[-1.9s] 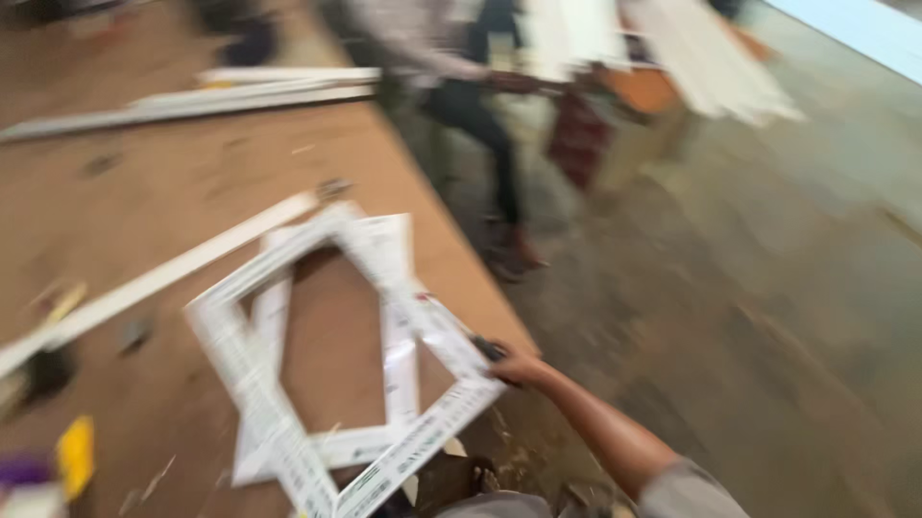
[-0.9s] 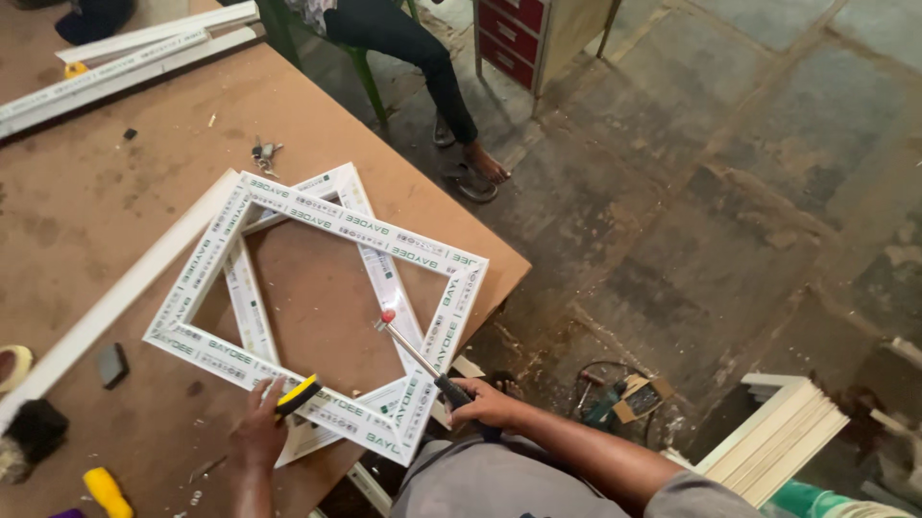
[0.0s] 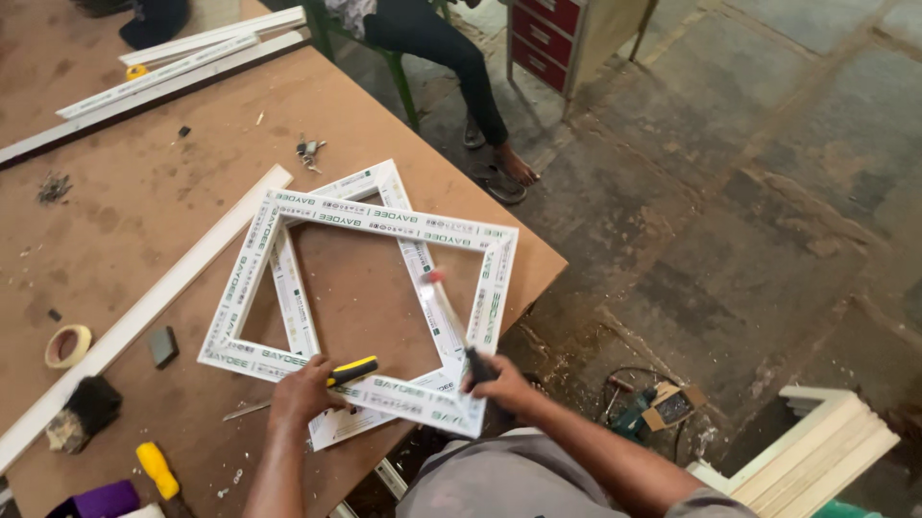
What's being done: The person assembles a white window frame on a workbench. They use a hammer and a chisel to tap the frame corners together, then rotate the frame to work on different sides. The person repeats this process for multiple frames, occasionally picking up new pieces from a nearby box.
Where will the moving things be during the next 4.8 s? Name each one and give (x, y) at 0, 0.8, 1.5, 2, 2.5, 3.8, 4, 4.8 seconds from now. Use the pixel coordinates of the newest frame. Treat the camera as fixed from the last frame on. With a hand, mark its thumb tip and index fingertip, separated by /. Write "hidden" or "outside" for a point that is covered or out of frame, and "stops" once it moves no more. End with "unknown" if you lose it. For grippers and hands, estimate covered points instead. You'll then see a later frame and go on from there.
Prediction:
white window frame with large green BAYDEE lettering: (363, 307) (397, 312) (396, 321) (385, 319) (385, 319) (382, 323) (374, 332) (367, 333)
small red-tipped hammer with black grip: (461, 337) (489, 330) (505, 353) (505, 345) (485, 345) (480, 369) (475, 368) (469, 359)
chisel with yellow and black handle: (326, 378) (279, 489) (286, 502) outside outside (371, 420) (352, 437) (355, 434)
left hand: (347, 411)/(339, 362) (295, 432)/(290, 448) (291, 448)/(299, 461) (302, 494)/(317, 509) outside (398, 427)/(369, 405) (397, 437)/(364, 409) (405, 439)/(366, 425)
right hand: (473, 391)/(463, 373) (510, 370)/(515, 354) (538, 379)/(544, 362) (527, 373)/(538, 364) (501, 370)/(508, 375) (471, 401)/(483, 404) (464, 402)/(471, 403) (469, 400)/(478, 410)

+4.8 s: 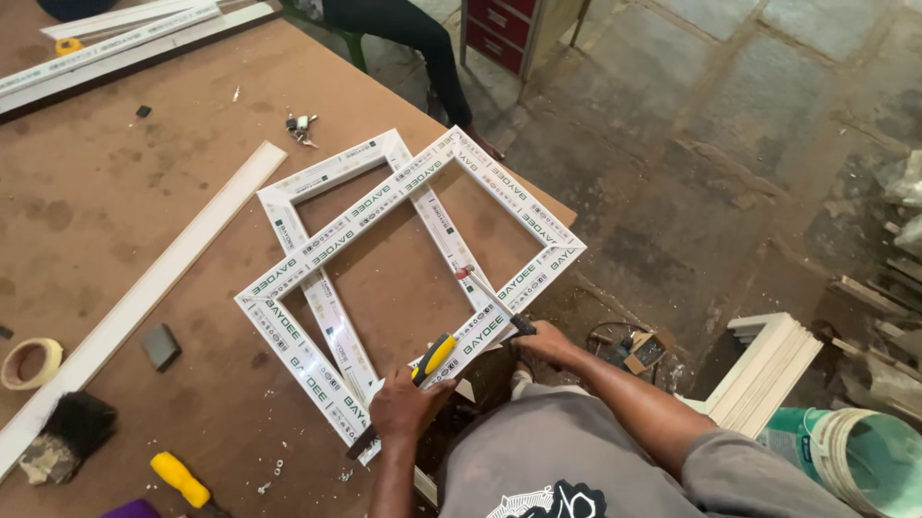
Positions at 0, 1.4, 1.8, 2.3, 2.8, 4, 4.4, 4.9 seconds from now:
right hand: (508, 340)/(515, 349) (509, 343)/(525, 348) (511, 339)/(524, 345) (515, 338)/(522, 343) (513, 336)/(525, 341) (522, 339)/(528, 343) (521, 344)/(527, 347) (532, 325)/(528, 308)

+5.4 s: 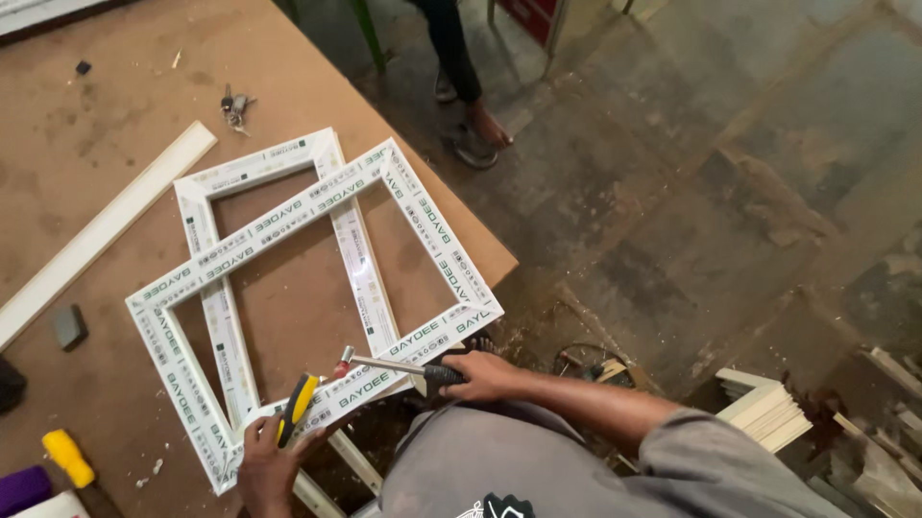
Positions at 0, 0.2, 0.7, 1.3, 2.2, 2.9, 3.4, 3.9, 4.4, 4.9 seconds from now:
white window frame with large green BAYDEE lettering: (311, 309) (311, 312) (313, 302) (313, 312) (279, 324) (264, 344) stops
small red-tipped hammer with black grip: (405, 368) (414, 366) (426, 288) (466, 257) (426, 286) (393, 331) (378, 313) (373, 303) (362, 291) (363, 318)
chisel with yellow and black handle: (287, 424) (301, 435) (321, 424) (293, 411) (264, 381) (267, 365) stops
left hand: (318, 436)/(278, 418) (327, 428)/(291, 420) (335, 425)/(309, 413) (308, 405)/(279, 396) (272, 375)/(255, 353) (271, 369)/(255, 347) (277, 350)/(255, 357) stops
right hand: (447, 394)/(450, 378) (451, 392)/(455, 374) (464, 312)/(465, 295) (475, 298)/(481, 283) (441, 335)/(454, 331) (399, 376)/(409, 374) (398, 348)/(409, 339) (396, 333)/(398, 327) (380, 320)/(386, 316) (383, 349)/(385, 344)

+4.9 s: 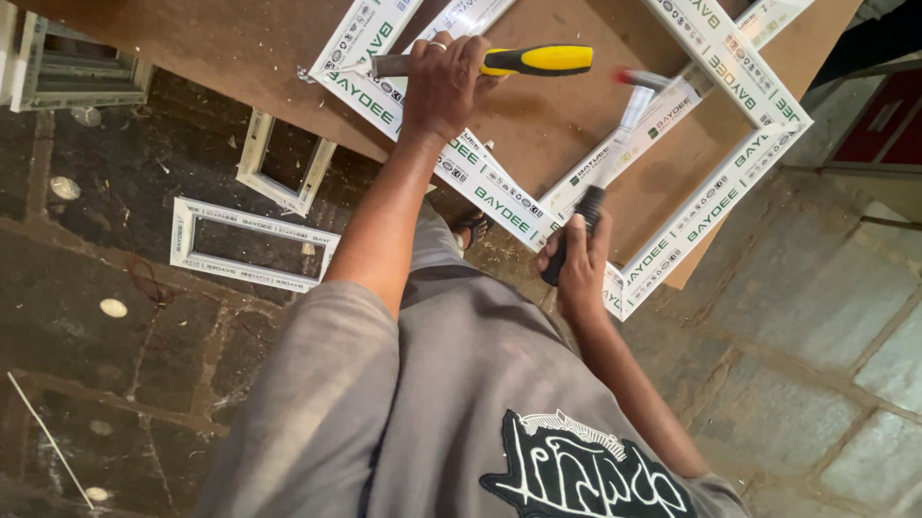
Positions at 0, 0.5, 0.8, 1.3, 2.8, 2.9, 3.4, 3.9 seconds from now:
small red-tipped hammer with black grip: (602, 180) (591, 174) (569, 177) (551, 170) (618, 173) (636, 176) (594, 164) (610, 175)
chisel with yellow and black handle: (481, 63) (476, 64) (437, 65) (432, 64) (471, 62) stops
left hand: (504, 72)/(483, 50) (492, 72)/(483, 44) (462, 84)/(432, 69) (456, 72)/(426, 73) (486, 67)/(470, 56) (486, 68)/(471, 56) (490, 65)/(469, 58) (494, 69)/(470, 58)
right hand: (577, 220)/(575, 215) (572, 215)/(570, 222) (541, 209)/(542, 209) (538, 207)/(538, 197) (592, 208)/(588, 209) (606, 207)/(601, 204) (571, 200)/(565, 198) (586, 209)/(579, 204)

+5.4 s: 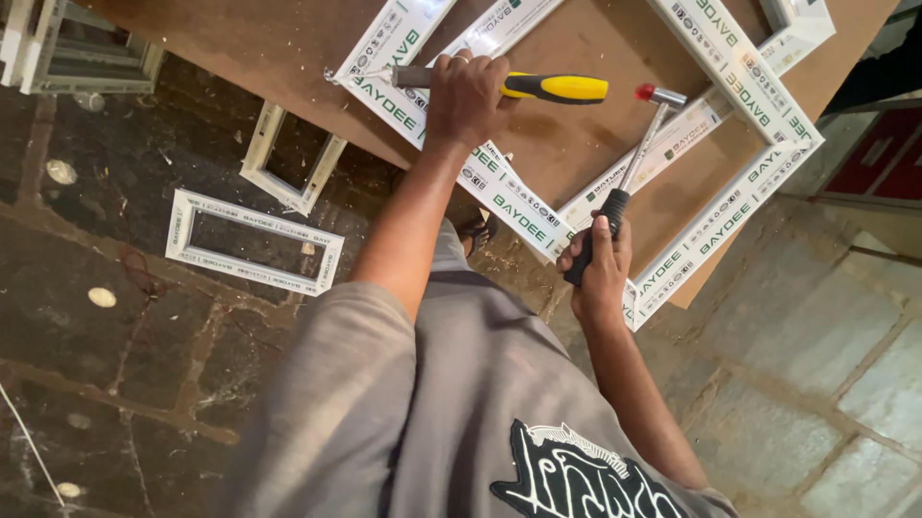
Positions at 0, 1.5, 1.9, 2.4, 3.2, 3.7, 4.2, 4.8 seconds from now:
small red-tipped hammer with black grip: (625, 184) (653, 197) (604, 188) (629, 195) (606, 194) (598, 189) (598, 190) (622, 193)
left hand: (518, 89)/(499, 79) (507, 84)/(494, 79) (508, 86)/(492, 77) (510, 79)/(490, 76) (502, 75)/(489, 76) stops
right hand: (600, 222)/(591, 218) (628, 222)/(617, 223) (582, 229)/(576, 228) (600, 227)/(592, 223) (583, 233)/(574, 227) (580, 227)/(568, 223) (584, 227)/(569, 222) (608, 229)/(588, 219)

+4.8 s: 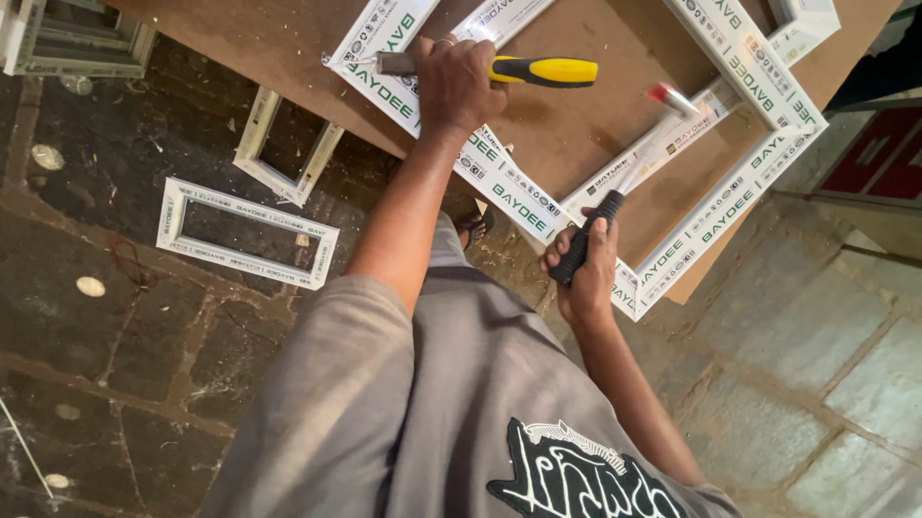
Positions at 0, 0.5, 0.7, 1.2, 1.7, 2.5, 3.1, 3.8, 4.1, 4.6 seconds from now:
small red-tipped hammer with black grip: (621, 189) (590, 190) (595, 182) (595, 181) (613, 186) (607, 194) (606, 193) (609, 198) (609, 203) (560, 157)
chisel with yellow and black handle: (487, 68) (486, 66) (486, 68) (483, 67) (481, 67) (460, 45) (463, 47) (464, 54) (462, 59) (426, 63)
left hand: (501, 67)/(487, 67) (505, 66)/(485, 68) (505, 69)/(484, 70) (494, 66)/(483, 69) (487, 69)/(480, 68) (481, 60)/(461, 43) (485, 55)/(463, 46) (486, 69)/(462, 51) (487, 75)/(461, 54) (451, 75)/(419, 72)
right hand: (606, 224)/(586, 214) (566, 229)/(559, 223) (577, 221)/(568, 218) (578, 219)/(567, 217) (594, 219)/(582, 218) (572, 224)/(583, 220) (573, 224)/(584, 216) (579, 228)/(582, 225) (579, 235)/(585, 232) (539, 211)/(545, 193)

